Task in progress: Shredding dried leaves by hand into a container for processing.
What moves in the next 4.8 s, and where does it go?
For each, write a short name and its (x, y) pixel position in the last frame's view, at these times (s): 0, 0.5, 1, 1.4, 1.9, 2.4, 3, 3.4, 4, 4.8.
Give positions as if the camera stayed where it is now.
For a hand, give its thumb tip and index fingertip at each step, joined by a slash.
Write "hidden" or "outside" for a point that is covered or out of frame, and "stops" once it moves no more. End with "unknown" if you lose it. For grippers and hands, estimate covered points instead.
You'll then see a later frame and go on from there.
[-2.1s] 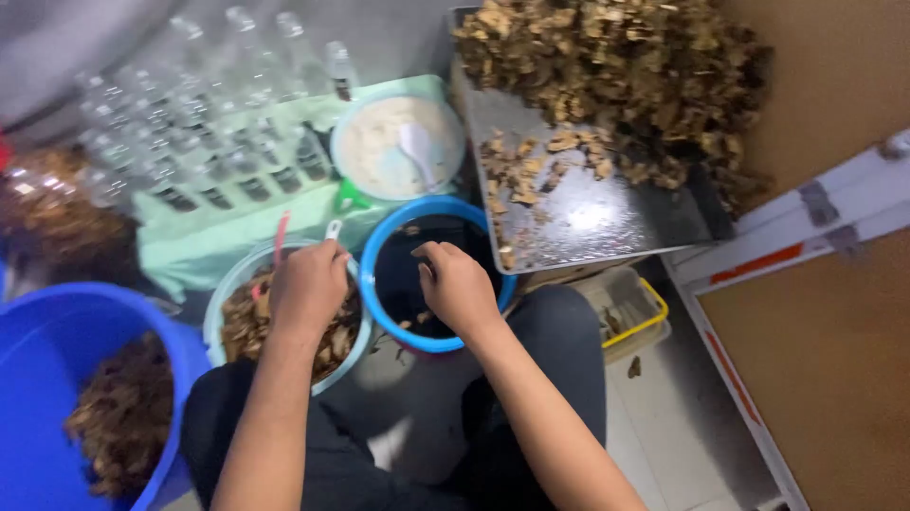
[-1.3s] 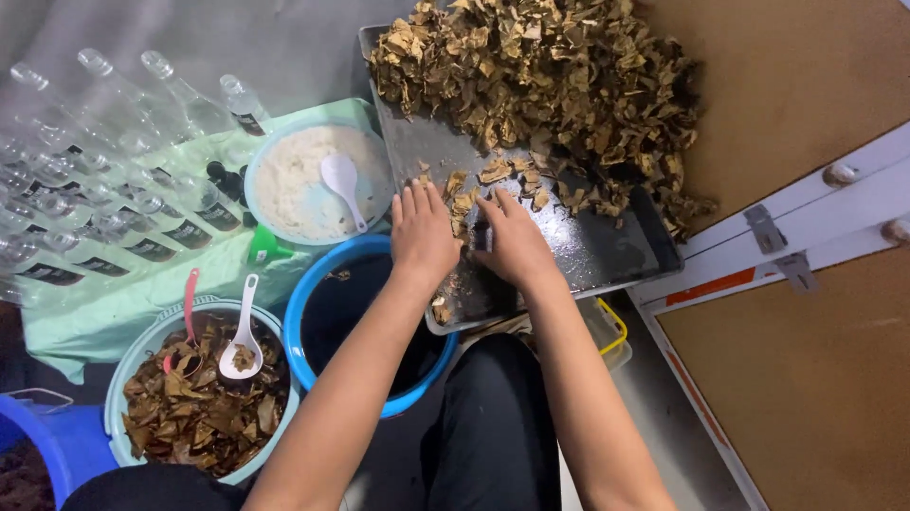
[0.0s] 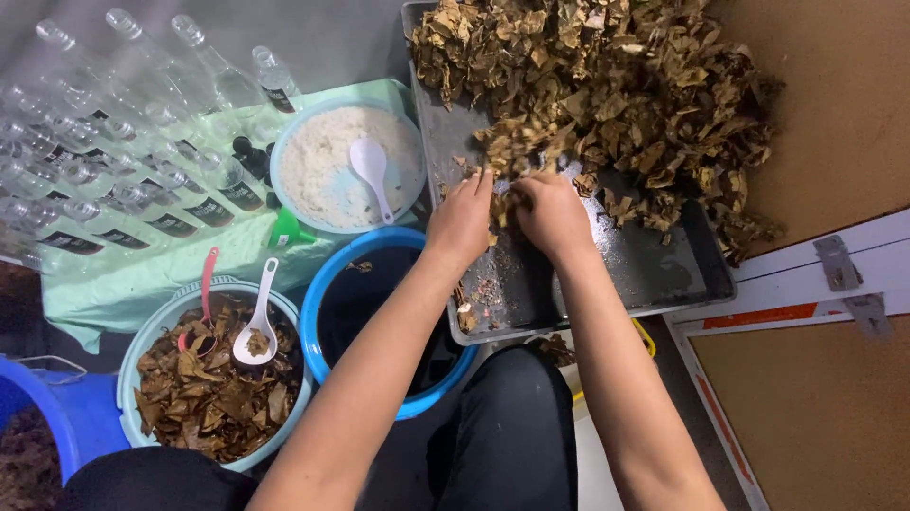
handful of dried brown leaves: (505, 192) (508, 182) (495, 200) (490, 202) (493, 226) (501, 219) (381, 228) (151, 310) outside outside
left hand: (475, 221)/(487, 170) (474, 199)/(499, 133) (457, 221)/(486, 172) (454, 213)/(471, 178) (468, 236)/(471, 228) (477, 227)/(476, 238) (359, 246)/(356, 268) (121, 365)/(140, 358) outside outside
right hand: (522, 209)/(516, 192) (501, 203)/(504, 153) (492, 235)/(502, 178) (485, 230)/(486, 191) (491, 231)/(492, 235) (501, 226)/(495, 226) (388, 238)/(387, 239) (187, 314)/(173, 310) outside outside

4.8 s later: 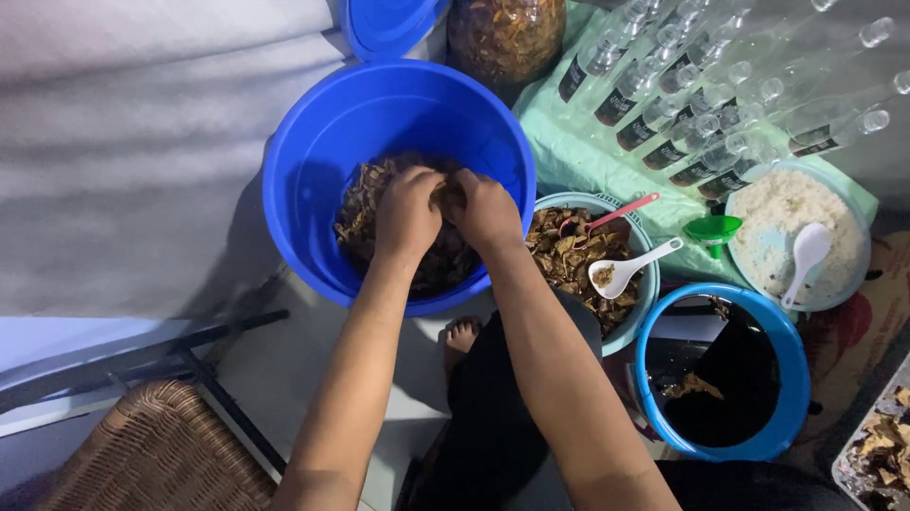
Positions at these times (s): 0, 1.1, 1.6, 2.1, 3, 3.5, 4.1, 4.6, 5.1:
left hand: (429, 199)/(441, 180) (428, 189)/(445, 177) (446, 234)/(451, 207) (417, 229)/(412, 206) (441, 224)/(441, 198) (431, 192)/(430, 168) (436, 191)/(431, 206) (431, 199)/(424, 213) (412, 214)/(403, 224)
right hand: (459, 210)/(458, 185) (459, 191)/(453, 164) (463, 191)/(474, 161) (455, 205)/(474, 168) (455, 212)/(472, 176) (459, 206)/(463, 179) (458, 203)/(454, 191) (464, 211)/(462, 193) (496, 233)/(498, 226)

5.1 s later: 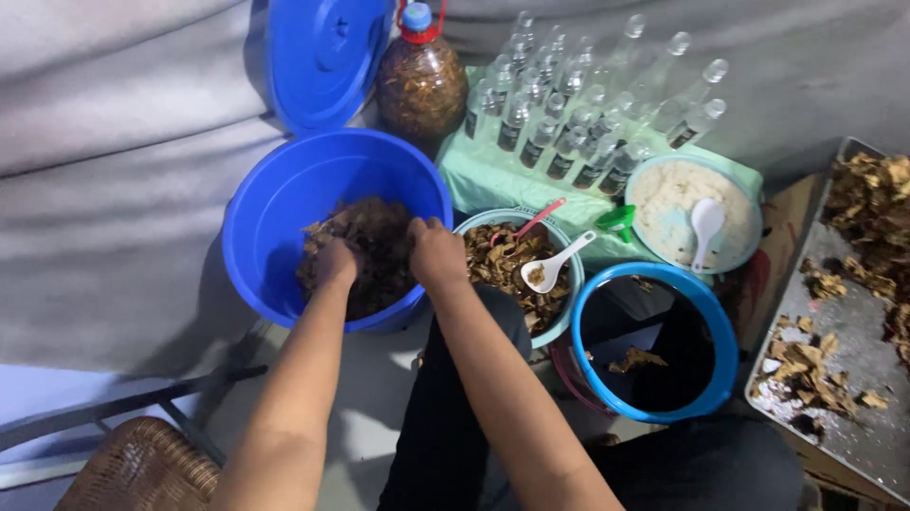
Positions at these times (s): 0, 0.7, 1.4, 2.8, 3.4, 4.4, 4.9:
handful of dried brown leaves: hidden hidden hidden hidden outside (876, 307) (842, 312)
right hand: (416, 244)/(418, 238) (428, 257)/(430, 228) (760, 294)/(777, 277) outside (882, 306)/outside (871, 329)/(898, 280) (839, 317)/(852, 302)

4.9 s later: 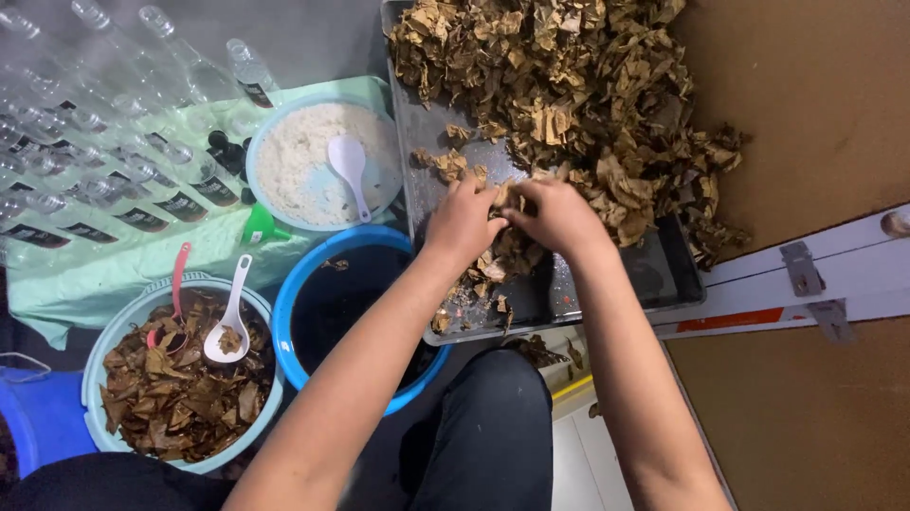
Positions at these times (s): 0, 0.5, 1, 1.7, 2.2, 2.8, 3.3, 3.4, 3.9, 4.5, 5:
handful of dried brown leaves: (509, 206) (502, 207) (497, 193) (254, 247) outside outside outside outside outside outside outside
left hand: (501, 223)/(493, 192) (491, 211)/(492, 205) (481, 198)/(491, 192) (226, 257)/(250, 247) outside outside outside outside outside outside outside
right hand: (509, 213)/(513, 188) (507, 223)/(497, 213) (503, 212)/(491, 197) (276, 259)/(251, 253) (0, 461)/outside outside outside outside outside outside outside

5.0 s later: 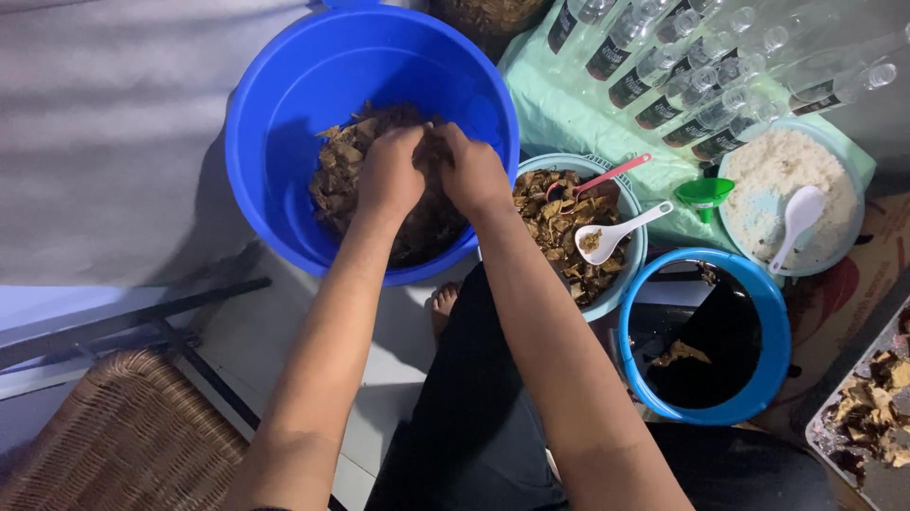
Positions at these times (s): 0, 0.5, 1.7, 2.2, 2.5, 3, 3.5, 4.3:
left hand: (416, 159)/(424, 136) (411, 167)/(424, 150) (432, 183)/(437, 186) (430, 178)/(431, 182) (432, 178)/(431, 167) (466, 151)/(448, 159) (801, 303)/(806, 285) (891, 418)/outside
right hand: (450, 158)/(436, 135) (465, 163)/(457, 144) (462, 153)/(469, 144) (453, 150)/(464, 159) (462, 158)/(458, 149) (526, 194)/(533, 192) (826, 340)/(847, 327) outside

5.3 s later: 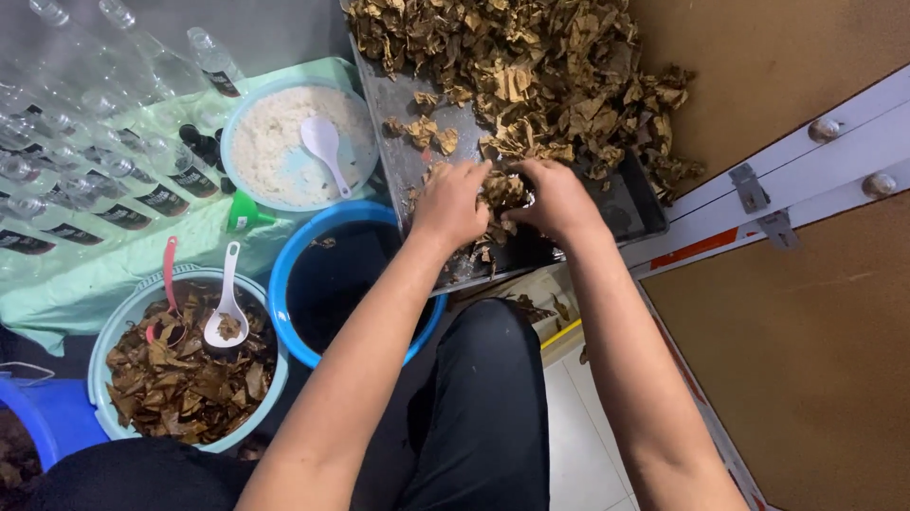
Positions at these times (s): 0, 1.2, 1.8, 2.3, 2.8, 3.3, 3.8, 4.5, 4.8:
handful of dried brown leaves: (500, 192) (482, 200) (470, 211) (469, 203) (470, 193) (460, 196) (456, 205) (454, 196) (410, 198)
left hand: (479, 205)/(484, 170) (471, 231)/(464, 187) (451, 218)/(457, 209) (447, 209)/(459, 203) (458, 210)/(461, 199) (449, 200)/(455, 189) (447, 212)/(458, 200) (439, 196)/(449, 181) (388, 200)/(401, 182)
right hand: (510, 221)/(513, 170) (483, 237)/(487, 182) (478, 228)/(471, 216) (476, 210)/(475, 204) (481, 210)/(473, 200) (469, 212)/(453, 195) (456, 214)/(448, 208) (464, 216)/(455, 195) (429, 209)/(413, 192)

